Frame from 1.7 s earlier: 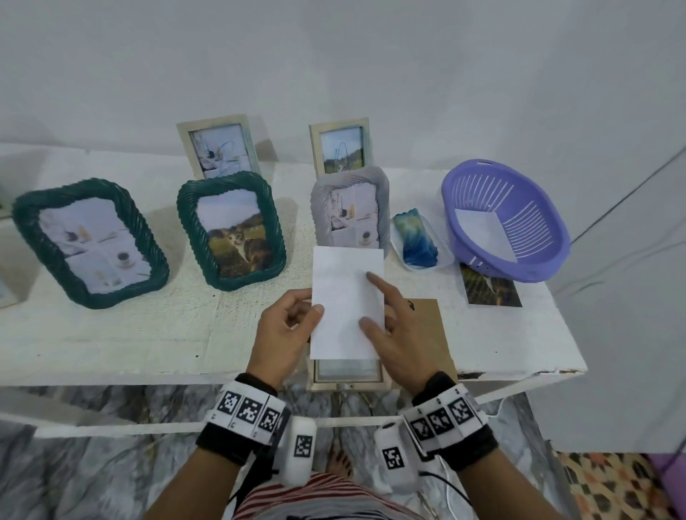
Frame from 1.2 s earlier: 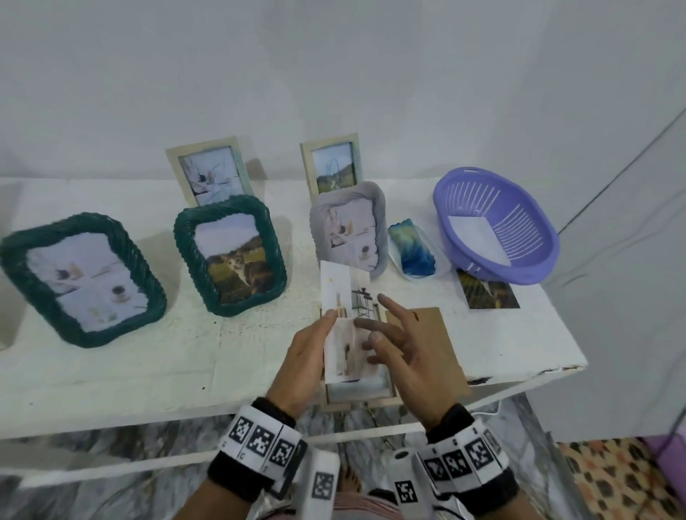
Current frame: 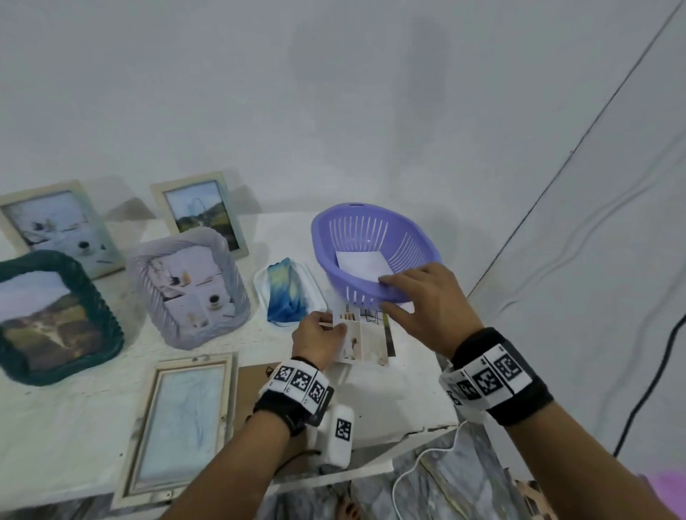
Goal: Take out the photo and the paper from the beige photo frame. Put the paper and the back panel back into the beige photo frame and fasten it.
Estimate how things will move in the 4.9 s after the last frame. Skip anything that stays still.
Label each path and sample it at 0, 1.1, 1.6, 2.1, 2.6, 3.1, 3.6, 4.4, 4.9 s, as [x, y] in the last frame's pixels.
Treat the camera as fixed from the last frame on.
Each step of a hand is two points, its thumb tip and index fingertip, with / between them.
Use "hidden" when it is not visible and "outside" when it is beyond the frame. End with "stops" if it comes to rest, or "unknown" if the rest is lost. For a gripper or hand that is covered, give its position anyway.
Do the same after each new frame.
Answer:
purple plastic basket: [375, 253] [367, 271] [366, 272] [374, 267] stops
white-backed picture paper: [363, 265] [363, 265] [364, 288] [359, 257] [268, 298] [139, 436] [86, 466] [30, 484] [30, 484]
brown back panel: [253, 388] [253, 388] [253, 388] [253, 388] [253, 388] [253, 388] [253, 388] [253, 425] [178, 436]
left hand: [341, 322]/[334, 317] [326, 296]/[317, 287] [324, 297]/[316, 287] [306, 284]/[303, 275] [248, 299]/[248, 286] [128, 410]/[132, 398] [115, 449]/[138, 416] [125, 451]/[141, 419] [127, 450]/[142, 417]
right hand: [385, 303]/[385, 286] [353, 254]/[356, 235] [350, 281]/[349, 248] [357, 217]/[343, 208] [301, 241]/[299, 211] [231, 402]/[230, 376] [195, 418]/[213, 393] [263, 429]/[291, 411] [194, 441]/[221, 428]

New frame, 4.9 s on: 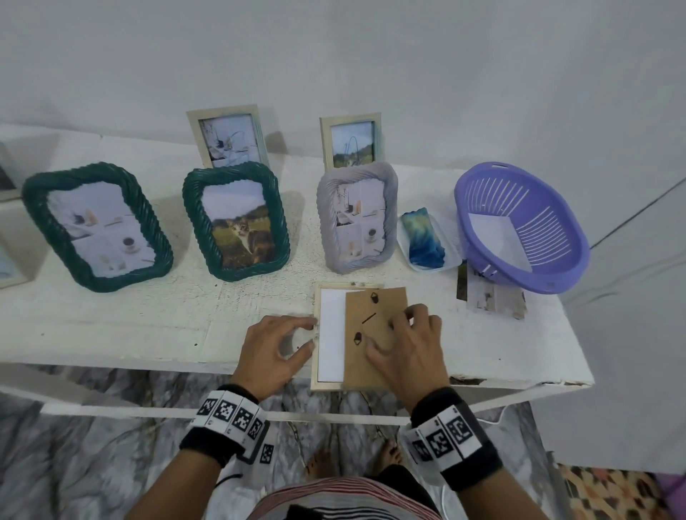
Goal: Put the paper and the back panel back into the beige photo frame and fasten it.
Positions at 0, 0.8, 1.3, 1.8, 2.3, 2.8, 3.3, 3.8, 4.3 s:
beige photo frame: [334, 337] [350, 336] stops
brown back panel: [374, 337] [353, 336] stops
right hand: [367, 347]/[393, 341] [386, 337]/[378, 322] [390, 346]/[381, 336] [386, 341]/[381, 339] [378, 342]/[384, 334] [377, 336]/[389, 332] [376, 331]/[381, 318] [374, 306]/[367, 284] [381, 307]/[357, 290]

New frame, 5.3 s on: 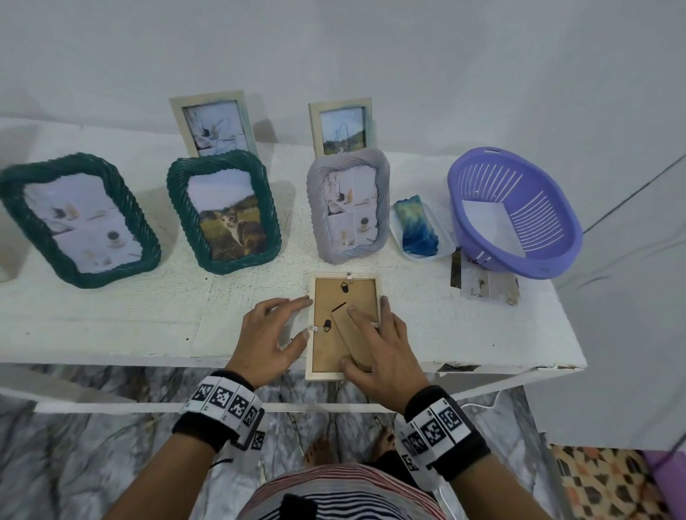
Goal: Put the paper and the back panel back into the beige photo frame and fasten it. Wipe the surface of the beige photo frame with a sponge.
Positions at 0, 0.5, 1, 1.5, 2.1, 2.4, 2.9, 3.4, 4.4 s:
white-backed picture paper: hidden hidden hidden [390, 315] [325, 315] [320, 307] [337, 305] [340, 296] [343, 313]
beige photo frame: [345, 326] [344, 326] [393, 314] [390, 316] [325, 315] [320, 307] [337, 305] [340, 304] [343, 314]
blue-green sponge: [416, 225] [416, 225] [416, 225] [416, 225] [405, 215] [407, 210] [376, 266] [330, 291] [341, 303]
left hand: [308, 332]/[313, 299] [307, 306]/[317, 292] [334, 264]/[355, 268] [345, 285]/[349, 268] [283, 281]/[287, 257] [281, 271]/[284, 248] [304, 265]/[306, 239] [304, 264]/[303, 234] [305, 273]/[302, 241]
right hand: [343, 357]/[349, 307] [340, 344]/[355, 308] [410, 284]/[409, 267] [426, 302]/[423, 280] [402, 220]/[415, 204] [412, 226]/[411, 209] [375, 281]/[373, 252] [342, 322]/[323, 300] [367, 328]/[336, 307]

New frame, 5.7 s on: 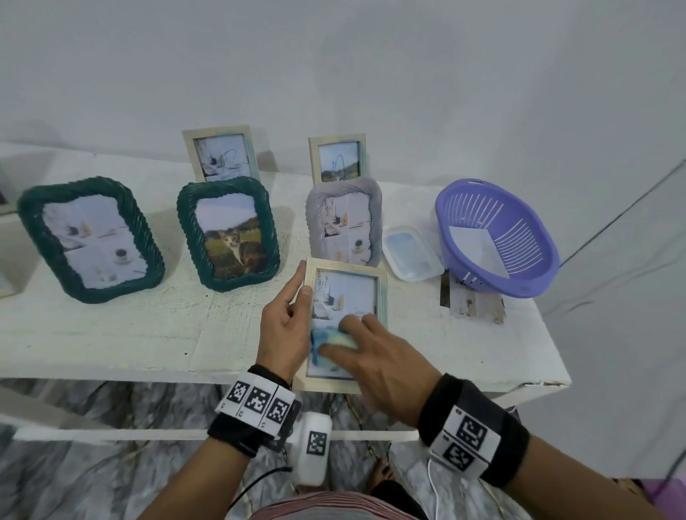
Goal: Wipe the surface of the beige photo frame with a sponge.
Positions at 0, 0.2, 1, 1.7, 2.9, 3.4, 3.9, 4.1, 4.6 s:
white-backed picture paper: [344, 317] [340, 328] [339, 313] [345, 315] [336, 294] [350, 291] hidden hidden hidden
beige photo frame: [343, 326] [346, 327] [343, 315] [348, 313] [345, 277] [355, 278] [358, 285] [359, 284] [398, 286]
blue-green sponge: [330, 343] [343, 305] [362, 325] [367, 282] [399, 240] [412, 242] stops
left hand: [305, 286]/[304, 259] [308, 287]/[304, 260] [303, 280]/[298, 254] [307, 279]/[302, 251] [296, 264]/[294, 238] [309, 260]/[308, 253] [368, 272]/[367, 267] [369, 268]/[371, 274] [399, 270]/[388, 261]
right hand: [356, 365]/[330, 353] [369, 341]/[342, 318] [374, 355]/[357, 334] [381, 304]/[366, 286] [408, 248]/[408, 232] [392, 274]/[367, 271] [368, 296]/[360, 264] [356, 312]/[360, 267] [405, 298]/[400, 277]

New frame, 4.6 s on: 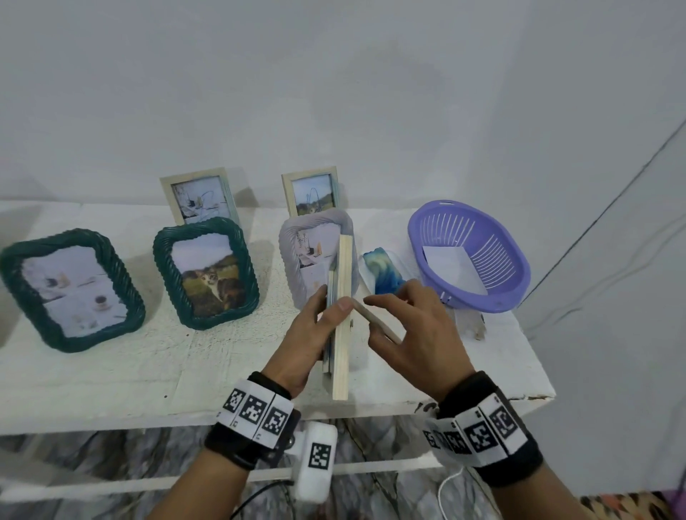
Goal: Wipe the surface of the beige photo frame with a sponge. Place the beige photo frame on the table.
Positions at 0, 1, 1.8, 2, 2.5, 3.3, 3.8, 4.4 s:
white-backed picture paper: hidden [328, 305] [32, 143] [47, 170] [83, 216] [92, 217] stops
beige photo frame: [341, 317] [329, 306] [42, 146] [55, 174] [89, 219] stops
beige photo frame: [199, 199] [199, 199] [199, 199] [199, 199] [199, 199] [199, 199] [189, 205] [203, 136]
left hand: [359, 298]/[355, 288] [260, 243]/[315, 280] outside/[10, 123] outside/[19, 149] [48, 181]/[59, 198] [64, 133]/[69, 137] [161, 183]/[165, 185] [151, 74]/[170, 87]
right hand: [373, 324]/[366, 303] [374, 260]/[341, 273] [60, 94]/[57, 77] [72, 126]/[71, 121] [103, 177]/[103, 177] [135, 136]/[132, 130] [206, 169]/[208, 170] [254, 104]/[233, 126]

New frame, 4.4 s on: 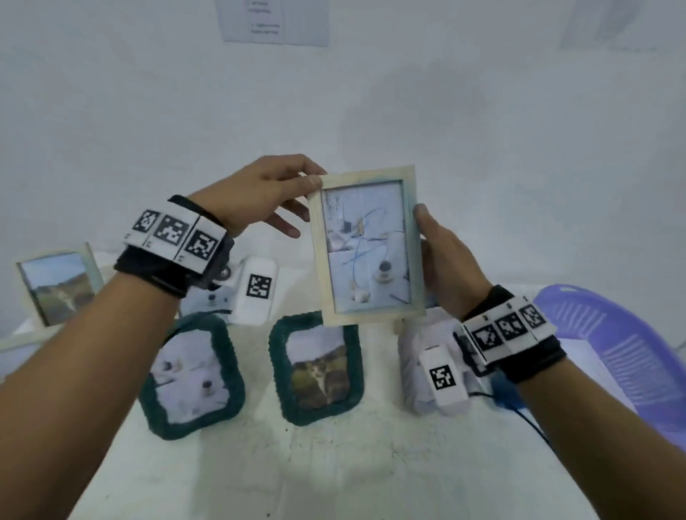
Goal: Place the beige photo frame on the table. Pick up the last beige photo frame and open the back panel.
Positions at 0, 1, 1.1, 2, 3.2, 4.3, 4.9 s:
beige photo frame: [367, 246] [498, 470] [505, 483] [468, 504] [472, 511] stops
left hand: [319, 180]/[328, 189] [561, 482]/[457, 372] [560, 489]/[463, 378] [438, 486]/[426, 461] [443, 487]/[428, 477] [444, 492]/[429, 468] [445, 493]/[428, 467]
right hand: [417, 209]/[383, 226] [532, 425]/[482, 410] [541, 430]/[507, 451] outside/[495, 500] [508, 507]/[500, 468] [472, 439]/[478, 433] [481, 435]/[481, 434]

